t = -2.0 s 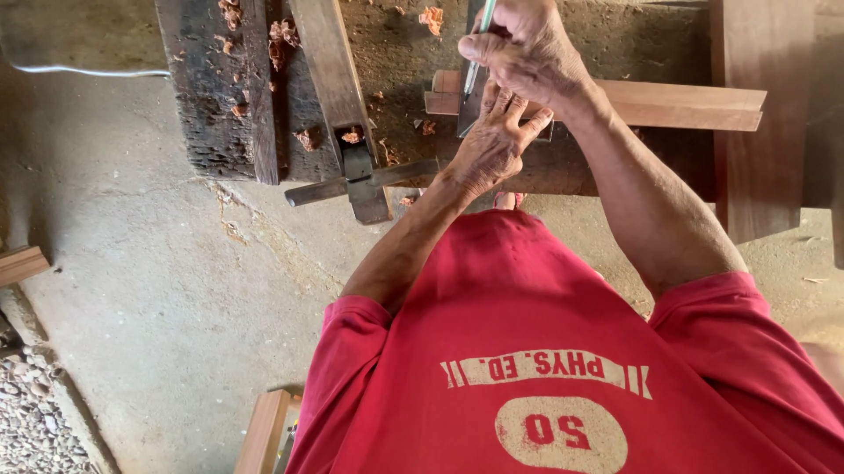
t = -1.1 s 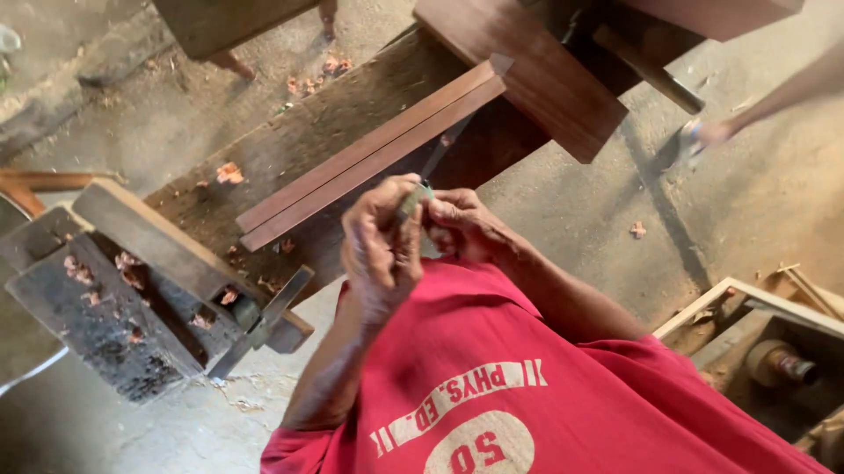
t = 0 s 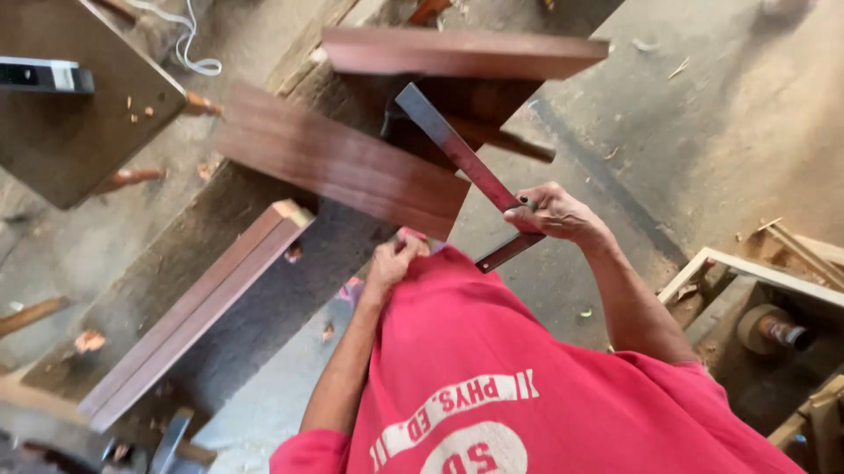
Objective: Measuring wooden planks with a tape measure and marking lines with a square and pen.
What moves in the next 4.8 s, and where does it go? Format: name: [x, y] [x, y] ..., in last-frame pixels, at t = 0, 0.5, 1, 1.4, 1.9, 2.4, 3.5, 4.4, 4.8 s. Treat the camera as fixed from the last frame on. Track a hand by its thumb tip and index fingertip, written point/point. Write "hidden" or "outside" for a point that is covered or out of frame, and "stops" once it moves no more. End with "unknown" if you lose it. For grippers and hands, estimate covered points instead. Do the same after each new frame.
wide reddish wooden plank: [340, 161] [331, 164] [295, 169] [278, 182] [286, 166] [301, 183] [236, 204] [204, 377] [276, 371]
metal try square: [472, 169] [480, 176] [380, 162] [319, 184] stops
green and white pen: [529, 204] [539, 209] [417, 159] [393, 162] [341, 191] [348, 183] [347, 303] [416, 321] [400, 329]
left hand: [417, 242]/[420, 243] [400, 216]/[405, 211] [318, 301]/[327, 275] [313, 349]/[311, 296] [329, 322]/[311, 289] [324, 326]/[306, 287] [216, 257]/[273, 248] [148, 307]/[209, 324] [264, 339]/[269, 338]
right hand: [512, 216]/[516, 214] [522, 216]/[530, 216] [412, 170]/[424, 168] [377, 178]/[385, 179] [327, 214]/[333, 215] [336, 209]/[335, 208] [306, 317]/[317, 287] [401, 313]/[389, 289] [392, 309]/[364, 304]

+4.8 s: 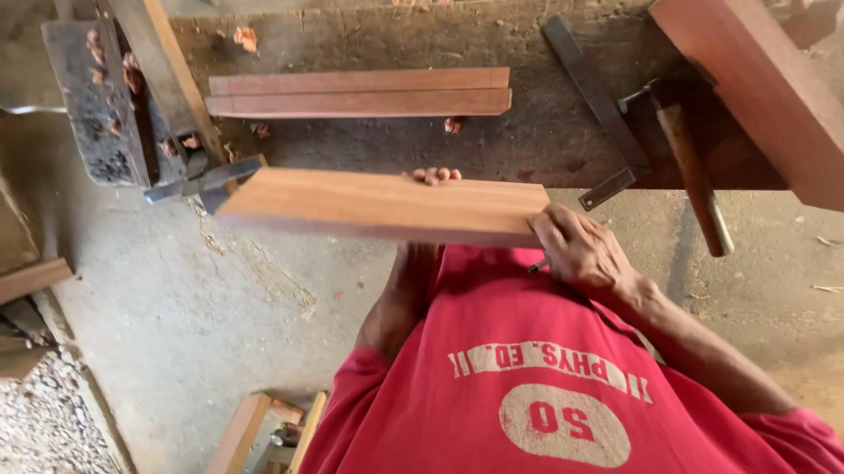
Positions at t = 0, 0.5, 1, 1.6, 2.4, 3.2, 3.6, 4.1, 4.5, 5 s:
wide reddish wooden plank: [389, 207] [416, 185] [413, 160] [434, 146] [431, 131] stops
green and white pen: [541, 265] [529, 245] [556, 201] [580, 148] [573, 134] [582, 142] [586, 136] [579, 141] [584, 170] [583, 172]
left hand: [404, 176]/[419, 178] [428, 175]/[453, 166] [520, 245]/[534, 244] [316, 182]/[296, 160] [302, 161]/[300, 162] [318, 149]/[317, 133] [316, 150]/[318, 136] [317, 149]/[319, 140] [297, 152]/[276, 128] [428, 156]/[431, 121]
right hand: [546, 245]/[538, 220] [545, 221]/[536, 199] [544, 178]/[554, 164] [552, 158]/[561, 135] [548, 134]/[546, 129] [552, 137]/[549, 127] [554, 131]/[553, 123] [549, 139]/[551, 125] [560, 160]/[566, 151] [577, 163]/[585, 153]

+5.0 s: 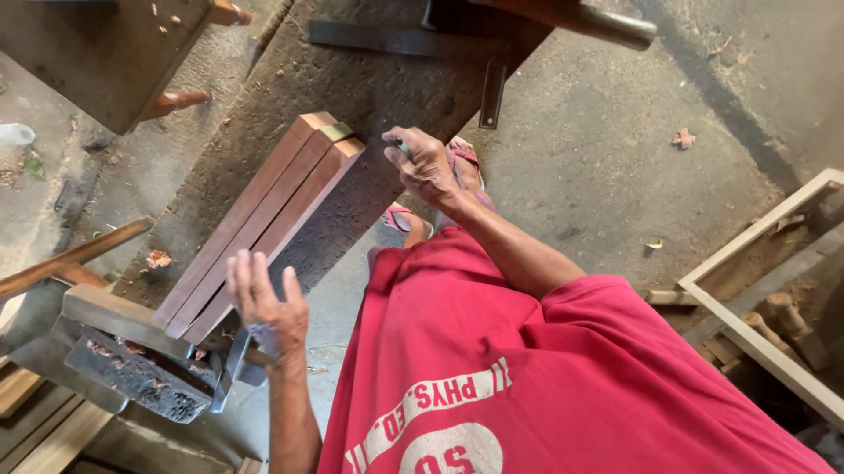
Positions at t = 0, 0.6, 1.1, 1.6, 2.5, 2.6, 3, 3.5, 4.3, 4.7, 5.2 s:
wide reddish wooden plank: [274, 240] [288, 254] [316, 248] [380, 195] [388, 179] [390, 177] [393, 176] [391, 179] [391, 181] [393, 179] [386, 189]
metal try square: [422, 43] [415, 48] [458, 59] [432, 100] [430, 61] [433, 60] [437, 58] [441, 55] [446, 51] [453, 42] [455, 46]
green and white pen: [405, 150] [499, 101] [527, 140] [534, 168] [485, 155] [485, 154] [483, 150] stops
left hand: [284, 270]/[252, 255] [298, 266]/[270, 256] [315, 275]/[302, 242] [397, 216]/[379, 191] [460, 170]/[463, 117] [458, 170]/[463, 118] [461, 168]/[463, 117] [462, 169]/[463, 117] [464, 169]/[463, 117] [466, 169]/[463, 117] [464, 176]/[450, 124]
right hand: [392, 150]/[390, 137] [471, 108]/[500, 98] [512, 113]/[520, 115] [520, 150]/[517, 134] [462, 148]/[469, 147] [462, 145]/[470, 147] [463, 142]/[472, 148] [465, 143]/[472, 145] [465, 142]/[470, 145] [464, 141]/[479, 145] [466, 140]/[475, 140]

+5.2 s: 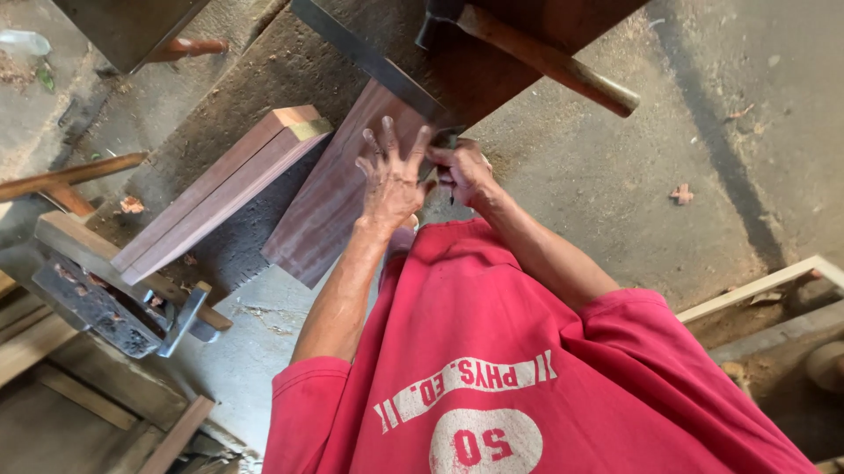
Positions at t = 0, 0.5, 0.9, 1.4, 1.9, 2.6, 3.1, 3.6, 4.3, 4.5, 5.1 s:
wide reddish wooden plank: [348, 178] [325, 168] [263, 222] [254, 215] [261, 208] [246, 197] [246, 195] [244, 185] [283, 152] [287, 143] [285, 159]
metal try square: [385, 72] [405, 12] outside stops
green and white pen: [452, 165] [498, 55] [394, 151] [357, 143] [360, 138] [347, 132] [353, 127] [341, 121] [386, 120] [398, 113] [390, 122]
left hand: [428, 185]/[421, 132] [330, 218]/[307, 188] [242, 252]/[238, 237] [200, 285]/[166, 273] [204, 278]/[185, 266] [191, 264]/[174, 252] [185, 263]/[172, 252] [188, 255]/[164, 248] [217, 242]/[211, 228] [219, 235]/[221, 227] [221, 238]/[219, 232]
right hand: [434, 151]/[443, 154] [476, 66]/[499, 76] [381, 160]/[375, 127] [340, 149]/[337, 133] [344, 147]/[342, 149] [331, 139]/[332, 143] [333, 133]/[336, 136] [336, 132]/[332, 130] [360, 111]/[361, 102] [371, 103]/[369, 87] [365, 108]/[367, 101]

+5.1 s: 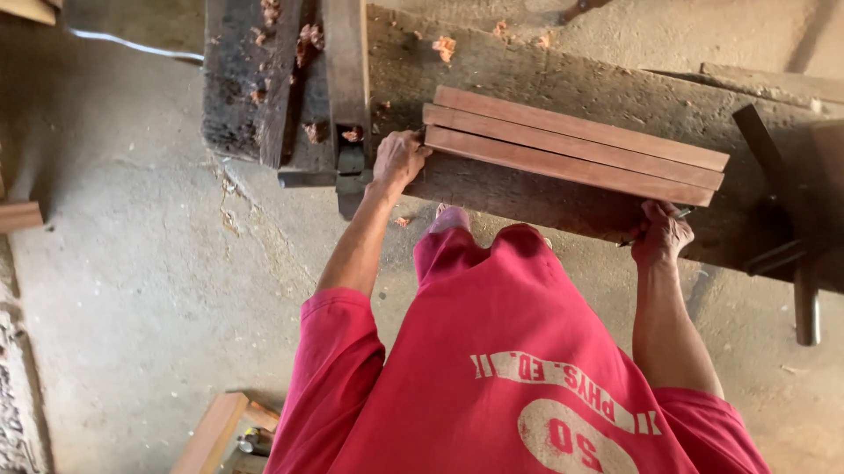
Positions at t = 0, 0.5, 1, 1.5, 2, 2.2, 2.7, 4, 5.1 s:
wide reddish wooden plank: [567, 167] [552, 168] [547, 158] [540, 156] [558, 166] [551, 166] [539, 159] [559, 163] [557, 168]
metal try square: [778, 182] [778, 182] [778, 182] [778, 182] [778, 182] [774, 183] [804, 193] [797, 207] [725, 144]
green and white pen: [657, 226] [661, 211] [660, 207] [644, 202] [778, 274] [784, 247] [832, 236] [732, 279] [671, 224]
left hand: [431, 150]/[429, 142] [422, 154]/[411, 147] [599, 202]/[641, 113] [603, 192]/[645, 122] [607, 192]/[646, 125] [602, 193]/[638, 124] [592, 191]/[634, 119] [623, 202]/[639, 125] [607, 212]/[660, 180]
right hand: [649, 201]/[656, 198] [648, 202]/[652, 200] [645, 195]/[641, 196] [633, 188]/[631, 187] [750, 243]/[777, 257] [756, 236]/[791, 249] [796, 233]/[799, 241] [726, 258]/[724, 258] [669, 203]/[660, 206]

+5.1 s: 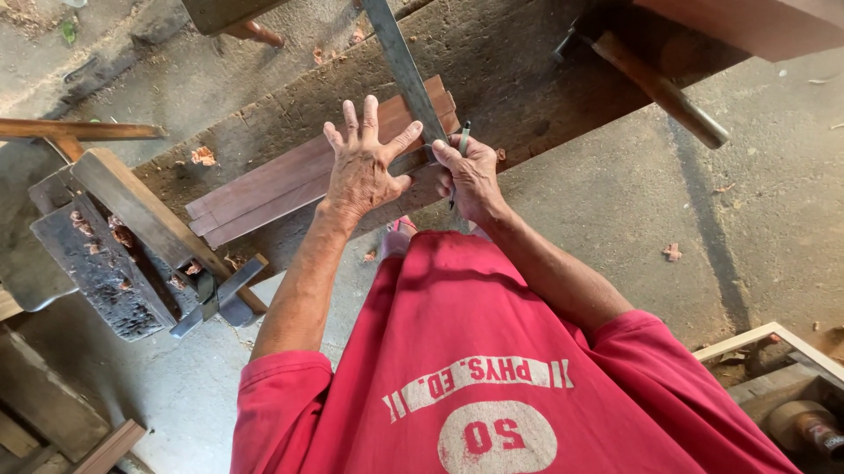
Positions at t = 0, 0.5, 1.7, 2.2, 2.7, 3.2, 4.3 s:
metal try square: [406, 76] [412, 84] [414, 88] stops
green and white pen: [460, 155] [523, 156] [547, 135] [529, 127] [456, 107] [472, 135] [473, 139]
right hand: [441, 141]/[440, 147] [517, 139]/[504, 159] [560, 117]/[542, 131] [525, 119]/[520, 123] [453, 113]/[452, 92] [466, 137]/[464, 126] [465, 144]/[467, 132]

